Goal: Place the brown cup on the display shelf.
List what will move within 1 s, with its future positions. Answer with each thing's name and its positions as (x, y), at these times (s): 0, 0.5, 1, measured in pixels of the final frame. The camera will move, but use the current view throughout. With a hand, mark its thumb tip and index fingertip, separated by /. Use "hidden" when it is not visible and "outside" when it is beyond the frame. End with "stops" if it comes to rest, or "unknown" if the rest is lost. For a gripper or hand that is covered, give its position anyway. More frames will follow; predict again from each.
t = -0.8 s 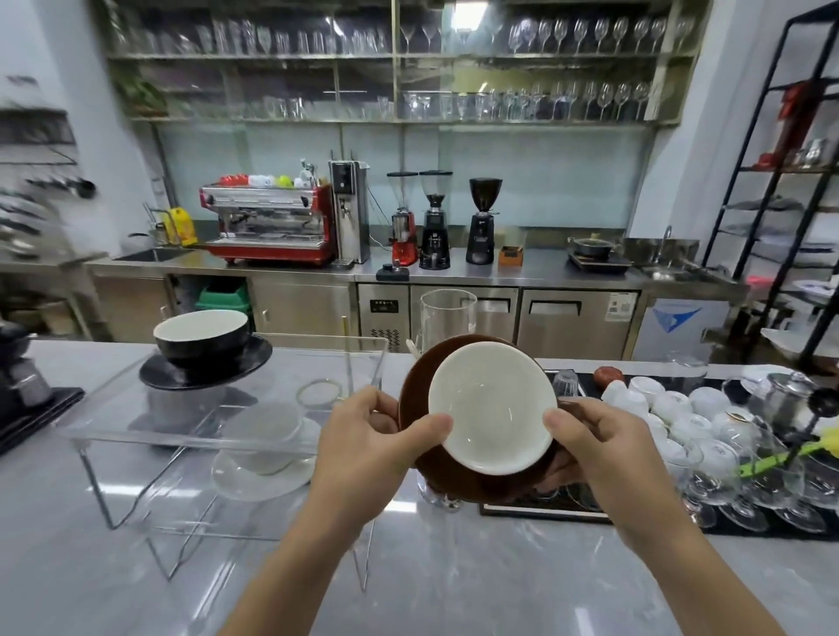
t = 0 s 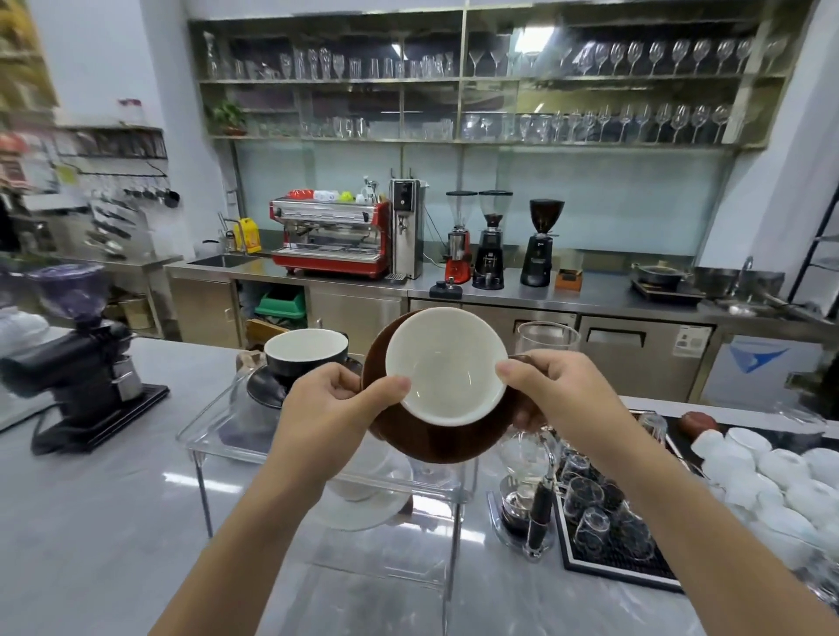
brown cup with matching saucer: (443, 382) (408, 396) (408, 406)
left hand: (403, 374)/(375, 395) (373, 376)/(348, 417) (376, 389)/(360, 439)
right hand: (496, 364)/(494, 387) (452, 359)/(459, 403) (446, 367)/(458, 413)

